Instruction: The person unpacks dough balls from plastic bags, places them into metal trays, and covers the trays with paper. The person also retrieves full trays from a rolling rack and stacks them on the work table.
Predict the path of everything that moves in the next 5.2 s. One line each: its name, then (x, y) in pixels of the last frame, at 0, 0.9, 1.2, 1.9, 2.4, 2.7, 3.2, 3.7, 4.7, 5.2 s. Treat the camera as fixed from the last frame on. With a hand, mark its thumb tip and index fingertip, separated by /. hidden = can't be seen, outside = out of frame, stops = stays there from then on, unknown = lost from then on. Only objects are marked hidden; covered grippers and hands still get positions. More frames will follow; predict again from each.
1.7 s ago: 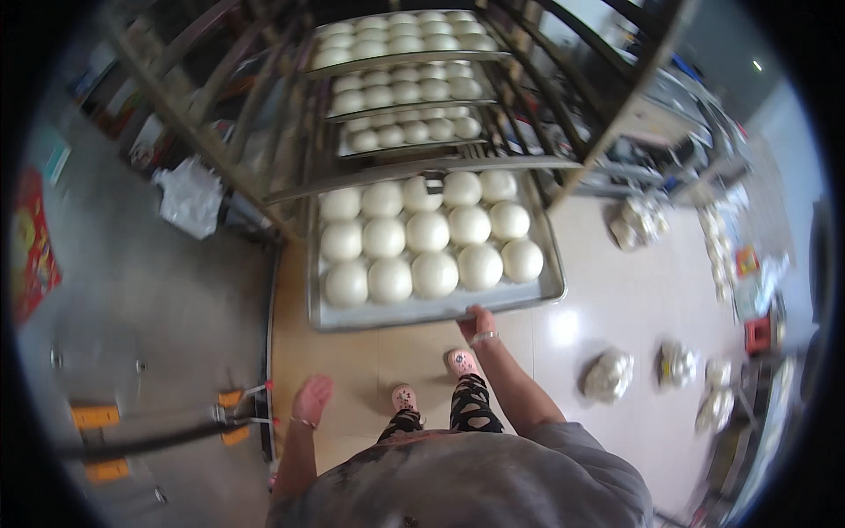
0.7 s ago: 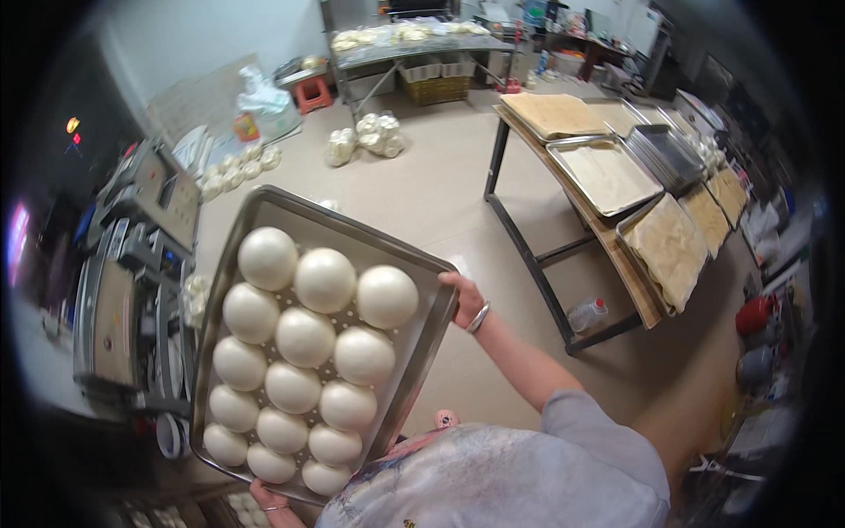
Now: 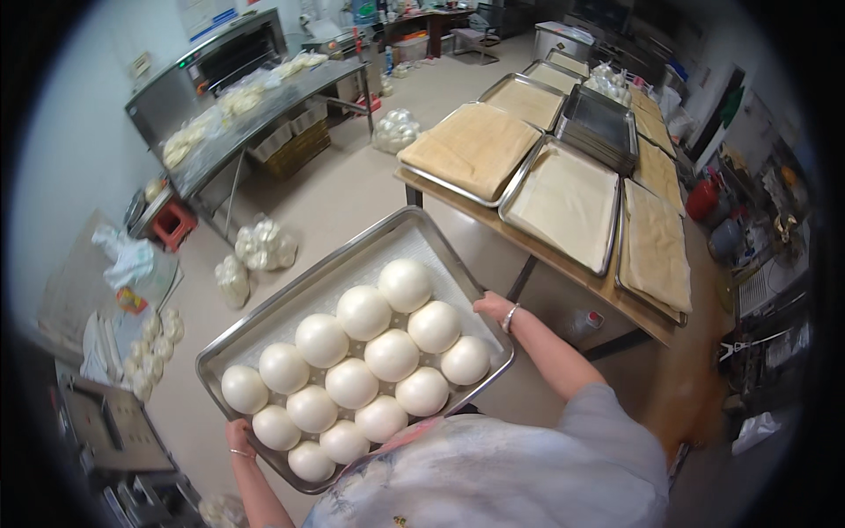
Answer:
perforated metal tray: (354, 350) (317, 134) (352, 100) (441, 66) (532, 63) (540, 84) (563, 71) (567, 87) (590, 105) (585, 102)
batch of white buns: (351, 380) (305, 170) (335, 130) (430, 88) (525, 76) (523, 87) stops
white liner sheet: (354, 350) (311, 94) (351, 64) (437, 30) (521, 31) (535, 39) (558, 53) (560, 57) (581, 67) (581, 62)
left hand: (248, 431)/(244, 426) (241, 138)/(240, 138) (283, 100)/(283, 99) (411, 42)/(411, 43) (510, 31)/(514, 31) (545, 42)/(548, 44) (561, 32)/(565, 38) (563, 51)/(568, 56) (573, 77)/(575, 78) (596, 54)/(597, 54)
right hand: (472, 313)/(472, 310) (382, 126)/(385, 132) (404, 95)/(405, 99) (455, 78)/(456, 82) (522, 71)/(526, 75) (537, 87)/(544, 93) (557, 55)/(553, 63) (560, 77)/(566, 89) (561, 94)/(567, 98) (563, 89)/(566, 94)

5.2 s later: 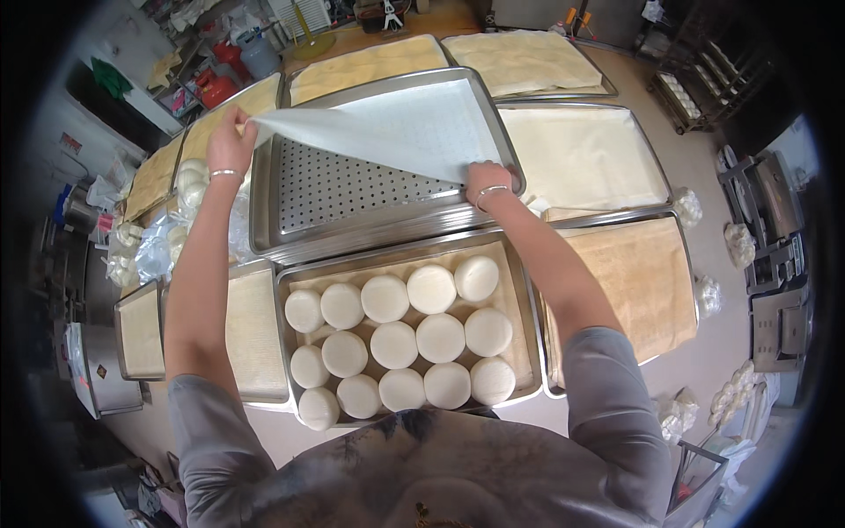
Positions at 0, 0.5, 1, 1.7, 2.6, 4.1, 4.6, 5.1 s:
white liner sheet: (389, 132) (467, 143) (573, 129) (564, 160) (561, 139) stops
left hand: (251, 126)/(243, 126) (240, 89)/(244, 85) (553, 54)/(548, 56) (545, 208)/(543, 197) (712, 252)/(713, 246) (673, 58)/(672, 58) (669, 22)/(669, 23) (688, 29)/(687, 28)
right hand: (473, 186)/(480, 176) (693, 132)/(689, 119) (710, 115)/(706, 110) (665, 202)/(660, 190) (682, 282)/(677, 272) (691, 120)/(690, 121) (684, 75)/(682, 76) (696, 66)/(694, 67)

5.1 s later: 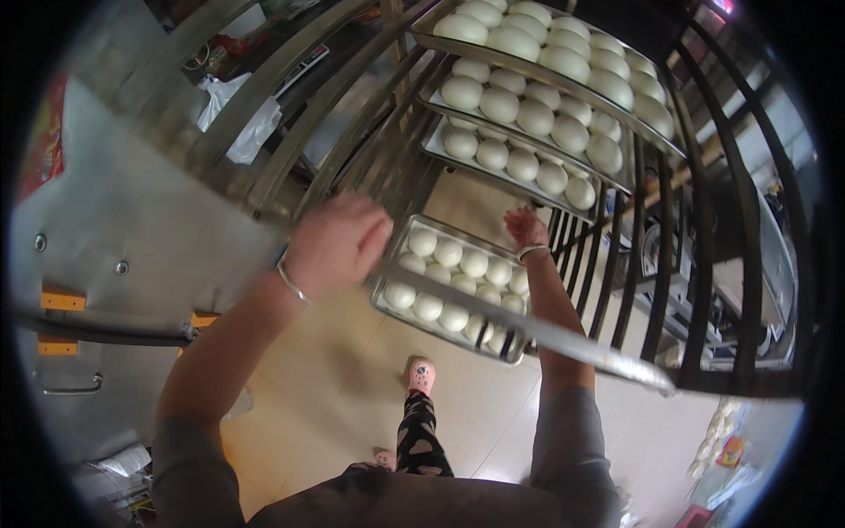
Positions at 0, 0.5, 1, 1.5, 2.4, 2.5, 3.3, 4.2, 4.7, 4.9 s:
perforated metal tray: (535, 116) (534, 115) (475, 263) (381, 427) outside outside outside hidden hidden hidden
batch of white buns: (535, 108) (537, 107) (483, 248) (387, 408) outside outside outside outside outside outside
white liner sheet: hidden (532, 113) (468, 276) (375, 440) outside outside outside hidden hidden hidden
left hand: (390, 227)/(382, 228) (383, 236)/(375, 240) (326, 249)/(335, 233) (277, 364)/(272, 360) outside outside outside unknown
right hand: (525, 206)/(517, 208) (549, 139)/(542, 136) (459, 349)/(456, 348) (367, 493)/(366, 488) outside outside unknown

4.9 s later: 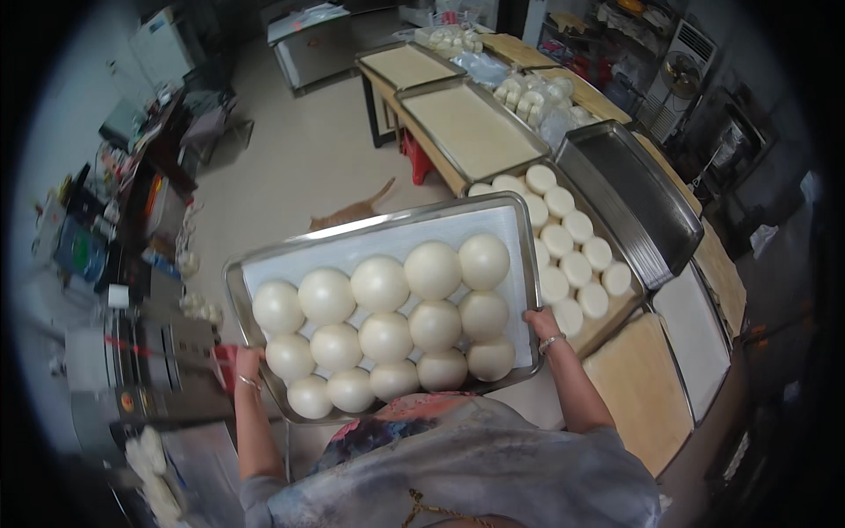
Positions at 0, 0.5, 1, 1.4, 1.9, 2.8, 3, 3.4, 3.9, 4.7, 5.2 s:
perforated metal tray: (383, 306) (375, 173) (419, 138) (495, 80) (512, 91) (555, 136) (600, 162) (611, 168) (619, 185) stops
batch of white buns: (383, 335) (368, 211) (411, 158) (475, 86) (461, 107) stops
white liner sheet: (383, 309) (376, 187) (420, 149) (498, 89) (520, 109) (558, 150) (600, 171) (612, 175) (616, 190) (646, 166) (657, 323)
left hand: (263, 355)/(261, 351) (272, 183)/(271, 181) (352, 89)/(353, 90) (417, 28)/(420, 27) (447, 21)/(451, 20) (508, 69)/(510, 77) (550, 91)/(554, 95) (552, 115)/(560, 115) (557, 127)/(558, 126) (635, 63)/(635, 64) (704, 212)/(702, 215)
right hand: (525, 315)/(525, 319) (479, 172)/(480, 179) (485, 164)/(485, 169) (538, 102)/(545, 104) (557, 94)/(563, 99) (540, 135)/(546, 132) (479, 209)/(484, 205) (475, 196)/(478, 190) (575, 215)/(573, 209) (725, 238)/(727, 238) (740, 367)/(739, 370)

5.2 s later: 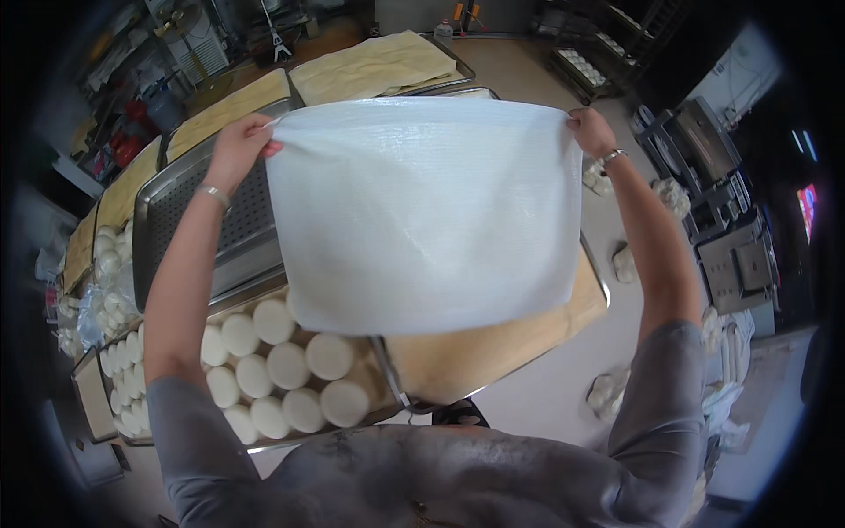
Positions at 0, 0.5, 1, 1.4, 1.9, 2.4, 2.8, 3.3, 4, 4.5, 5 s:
white liner sheet: (425, 211) (436, 97) (428, 133) stops
left hand: (271, 125)/(277, 127) (343, 131)/(343, 126) (430, 275)/(424, 258) (575, 298)/(577, 282) (659, 193)/(657, 188) (605, 103)/(602, 102) (597, 41)/(596, 41) (551, 8)/(551, 9) outside outside outside
right hand: (571, 121)/(573, 122) (583, 103)/(572, 97) (595, 238)/(589, 238) (592, 262)/(588, 253) (634, 233)/(632, 234) (635, 180)/(635, 182) (624, 151)/(624, 154) (586, 51)/(584, 52) (583, 47)/(583, 48) (602, 41)/(600, 42) (605, 41)/(604, 41)

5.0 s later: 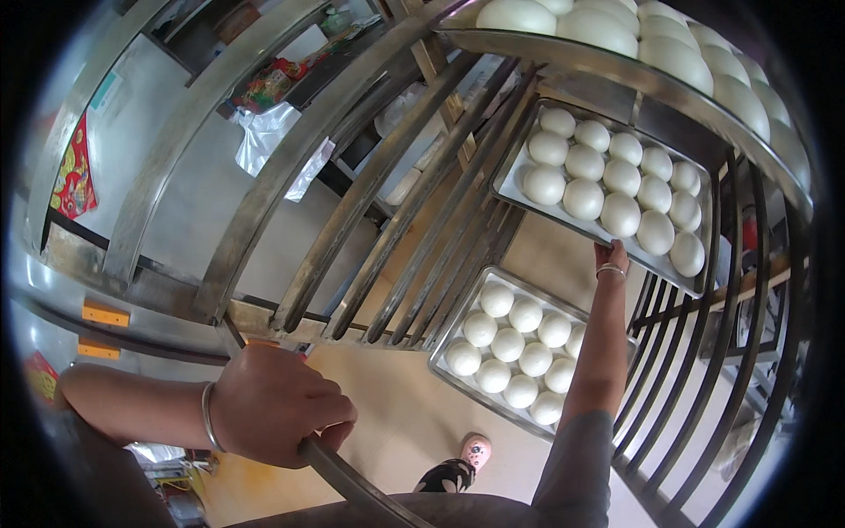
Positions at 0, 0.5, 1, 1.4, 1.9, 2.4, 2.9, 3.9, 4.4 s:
metal tray of white buns: (611, 187) (554, 329) (390, 515) outside hidden hidden hidden hidden hidden
left hand: (323, 431)/(324, 433) (320, 423)/(336, 416) (282, 450)/(288, 453) outside unknown
right hand: (613, 237)/(610, 236) (517, 413)/(520, 416) outside outside unknown

